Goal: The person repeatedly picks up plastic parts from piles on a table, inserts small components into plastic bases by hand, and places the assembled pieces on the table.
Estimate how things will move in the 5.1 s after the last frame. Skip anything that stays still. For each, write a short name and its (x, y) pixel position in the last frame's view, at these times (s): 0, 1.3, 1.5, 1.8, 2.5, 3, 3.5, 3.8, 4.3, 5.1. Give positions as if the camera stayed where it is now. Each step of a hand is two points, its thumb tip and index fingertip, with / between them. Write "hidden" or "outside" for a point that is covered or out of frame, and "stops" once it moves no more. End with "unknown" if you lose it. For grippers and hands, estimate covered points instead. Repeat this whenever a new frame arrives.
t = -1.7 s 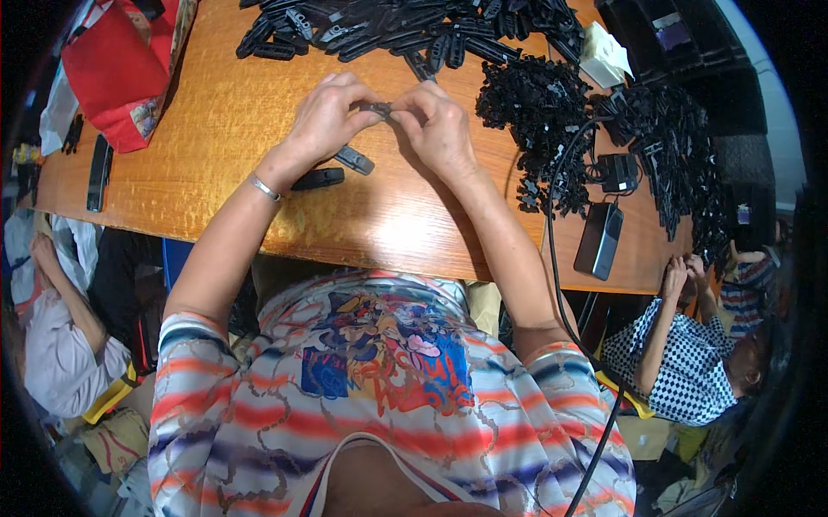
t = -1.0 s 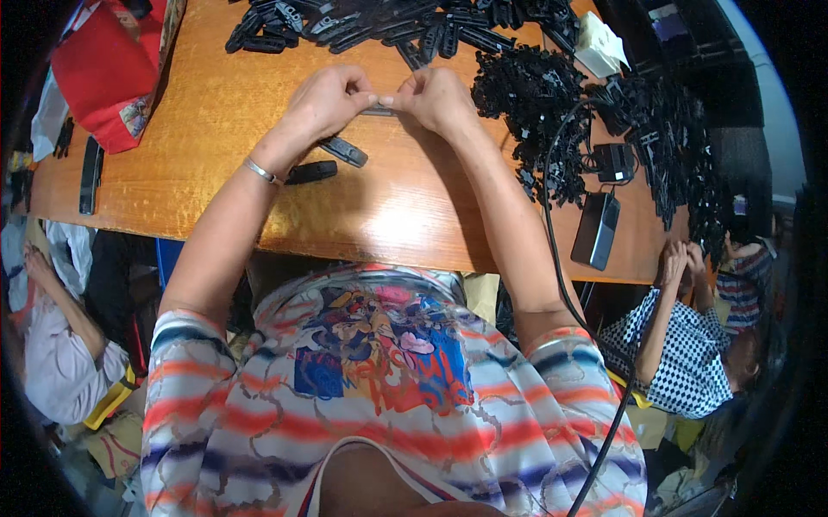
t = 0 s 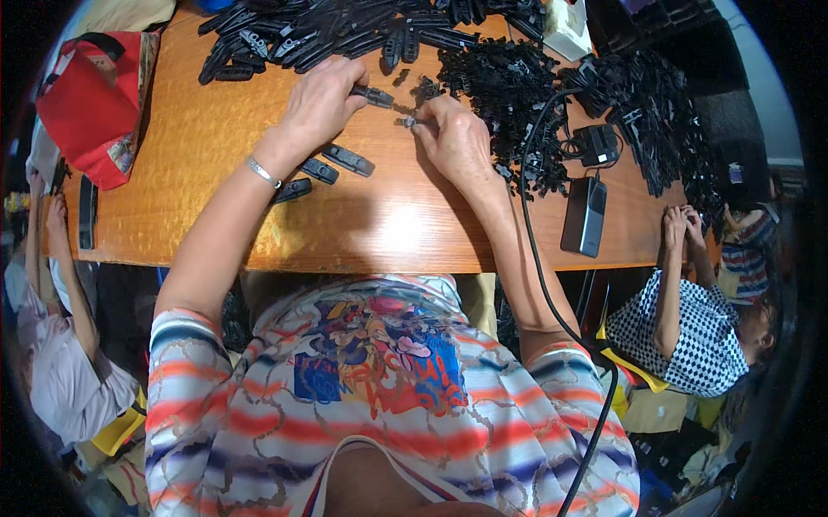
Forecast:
black oblong plastic base: (373, 96) (355, 120) (352, 120) (347, 125) (351, 133) (358, 158) stops
black oblong plastic base: hidden hidden hidden hidden hidden hidden (402, 45) (385, 82) (366, 114) (367, 115)
small black plastic insert: (405, 123) (377, 127) (369, 120) hidden hidden hidden hidden hidden hidden hidden
small black plastic insert: hidden hidden hidden hidden hidden hidden hidden (405, 122) (387, 116) (389, 113)
left hand: (360, 101)/(357, 83) (346, 123)/(341, 110) (346, 125)/(343, 111) (350, 130)/(347, 115) (352, 130)/(348, 124) (352, 135)/(346, 134) (381, 63)/(398, 53) (371, 98)/(388, 72) (356, 120)/(355, 101) (362, 131)/(354, 123)
right hand: (418, 126)/(425, 118) (382, 133)/(394, 129) (378, 130)/(386, 124) (366, 127)/(370, 119) (365, 135)/(377, 128) (372, 159)/(395, 156) (412, 121)/(410, 115) (414, 129)/(417, 121) (390, 121)/(396, 114) (396, 124)/(401, 118)

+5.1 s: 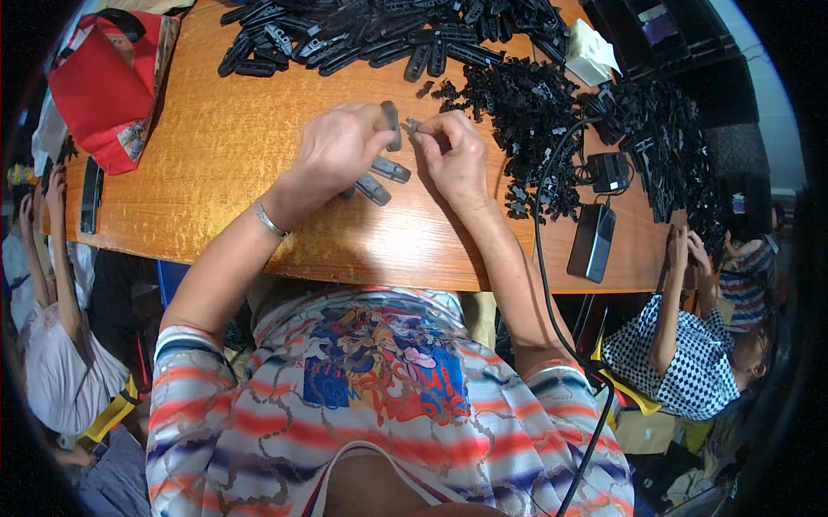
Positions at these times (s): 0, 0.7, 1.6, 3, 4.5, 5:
black oblong plastic base: (391, 125) (383, 129) (380, 176) stops
black oblong plastic base: (417, 63) (417, 63) (417, 63) (376, 101) (380, 125) (379, 125)
left hand: (385, 141)/(378, 132) (379, 138)/(382, 119) (404, 100)/(401, 91) (368, 109)/(364, 94) (361, 124)/(364, 108) (366, 129)/(366, 111)
right hand: (418, 137)/(424, 132) (397, 137)/(402, 130) (416, 114)/(429, 110) (414, 131)/(418, 126) (404, 130)/(407, 123) (400, 122)/(397, 120)

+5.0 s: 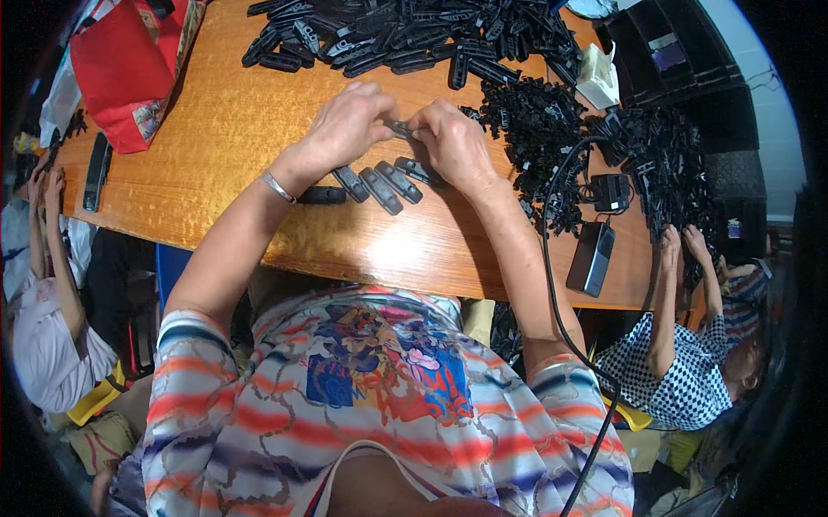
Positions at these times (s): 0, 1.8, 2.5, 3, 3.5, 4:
left hand: (386, 133)/(388, 116) (186, 295)/(173, 271) (226, 130)/(218, 112) (308, 37)/(300, 16) outside (350, 20)/(336, 16)
right hand: (420, 129)/(417, 127) (205, 305)/(183, 271) (302, 191)/(301, 187) (294, 196)/(294, 189) (291, 202)/(291, 195) (291, 203)/(291, 196)

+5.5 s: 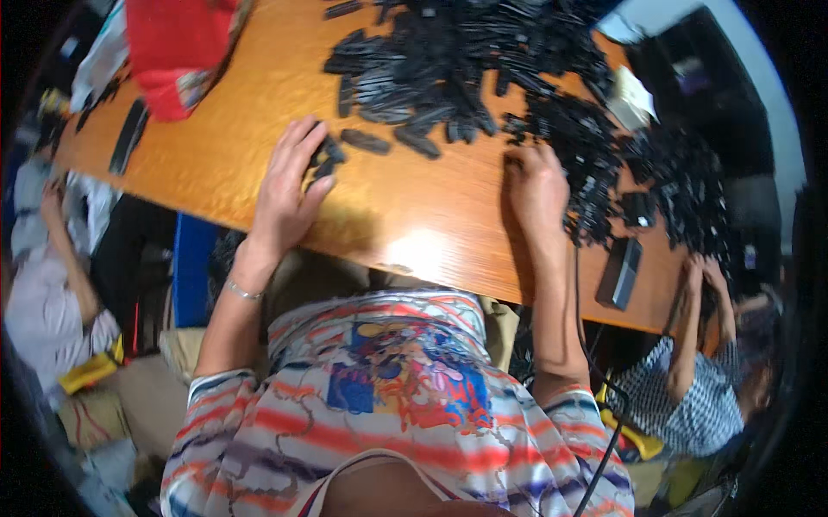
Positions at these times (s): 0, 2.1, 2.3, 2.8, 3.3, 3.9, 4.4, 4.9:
black oblong plastic base: (321, 172) (364, 198) (366, 199) (370, 204) hidden hidden hidden hidden
black oblong plastic base: hidden (303, 145) (303, 145) (303, 145) (303, 145) (319, 150) (368, 180) (376, 185)
small black plastic insert: hidden hidden hidden hidden hidden (486, 182) (468, 171) (405, 196)
left hand: (325, 180)/(323, 129) (366, 208)/(364, 187) (367, 208)/(366, 191) (354, 193)/(347, 192) (213, 209)/(215, 199) (309, 152)/(312, 131) (356, 184)/(354, 170) (370, 206)/(368, 183)
right hand: (517, 167)/(515, 154) (380, 209)/(388, 199) (382, 211)/(388, 204) (382, 208)/(401, 206) (547, 226)/(555, 212) (491, 192)/(500, 182) (477, 174)/(482, 160) (415, 206)/(419, 194)

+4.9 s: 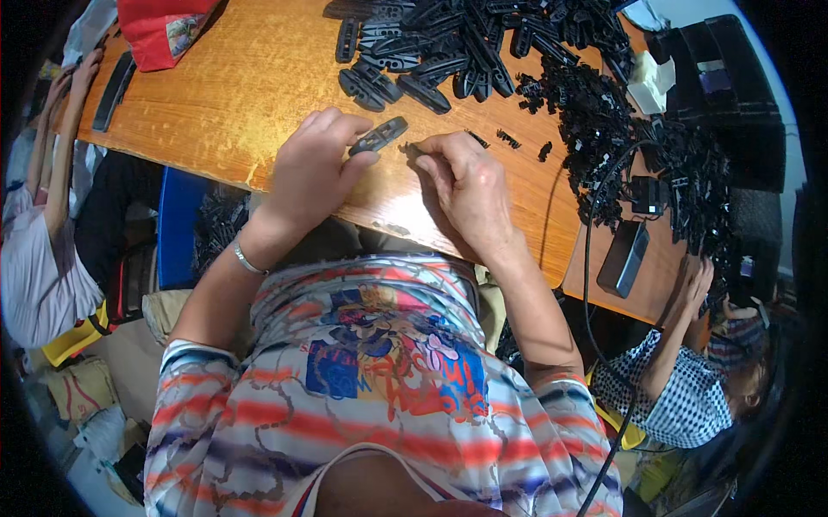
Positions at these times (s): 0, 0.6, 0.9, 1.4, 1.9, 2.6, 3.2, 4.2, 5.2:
black oblong plastic base: (379, 137) (408, 159) (395, 152) (402, 161) (410, 178) stops
black oblong plastic base: (361, 92) (361, 92) (361, 92) (361, 92) (361, 92) (421, 144) (407, 138) (434, 145) (418, 145)
small black plastic insert: hidden hidden hidden hidden hidden (438, 139) (429, 144) (477, 141) hidden
left hand: (371, 159)/(370, 134) (388, 155)/(399, 136) (382, 161)/(384, 137) (393, 155)/(384, 146) (374, 145)/(372, 130) (403, 138)/(401, 123) (385, 140)/(388, 124) (417, 134)/(436, 127) (410, 132)/(401, 124)
right hand: (421, 163)/(426, 150) (433, 166)/(440, 159) (407, 162)/(414, 156) (410, 160)/(422, 156) (432, 162)/(447, 161) (447, 150)/(456, 142) (436, 152)/(441, 147) (480, 155)/(488, 151) (424, 142)/(439, 143)

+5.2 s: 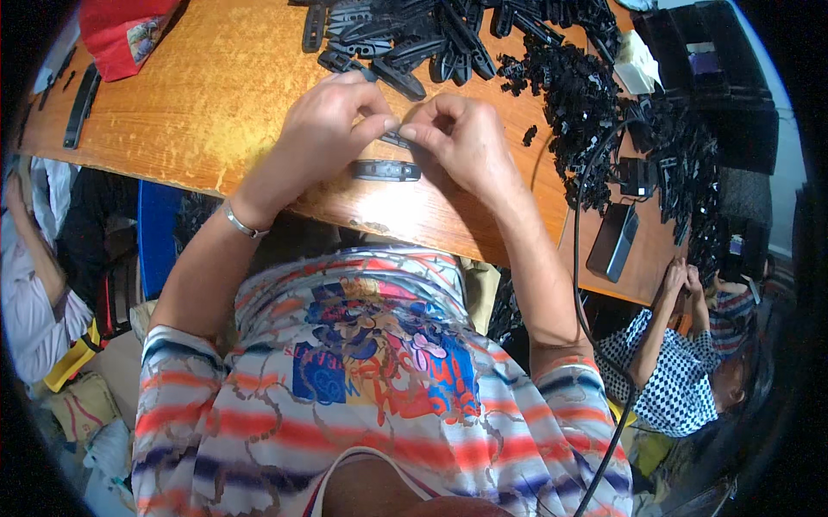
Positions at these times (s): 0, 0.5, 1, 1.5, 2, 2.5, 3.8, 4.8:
black oblong plastic base: (395, 137) (404, 160) stops
black oblong plastic base: (345, 66) (345, 66) (397, 117) (414, 123) (410, 120) (405, 119) (415, 145) (415, 145)
black oblong plastic base: (397, 78) (397, 78) (397, 78) (397, 78) (397, 78) (397, 78) (396, 78) (408, 101)
small black plastic insert: hidden hidden (473, 125) (431, 127) (423, 124) hidden hidden hidden
left hand: (385, 121)/(376, 114) (364, 113)/(365, 100) (381, 120)/(385, 101) (399, 124)/(402, 102) (399, 125)/(399, 104) (399, 125)/(399, 104) (397, 109)/(398, 95) (403, 105)/(403, 87)
right hand: (401, 131)/(418, 131) (434, 138)/(447, 140) (477, 134)/(485, 128) (437, 137)/(447, 133) (431, 134)/(439, 129) (422, 127)/(426, 124) (475, 136)/(481, 138) (432, 123)/(443, 120)

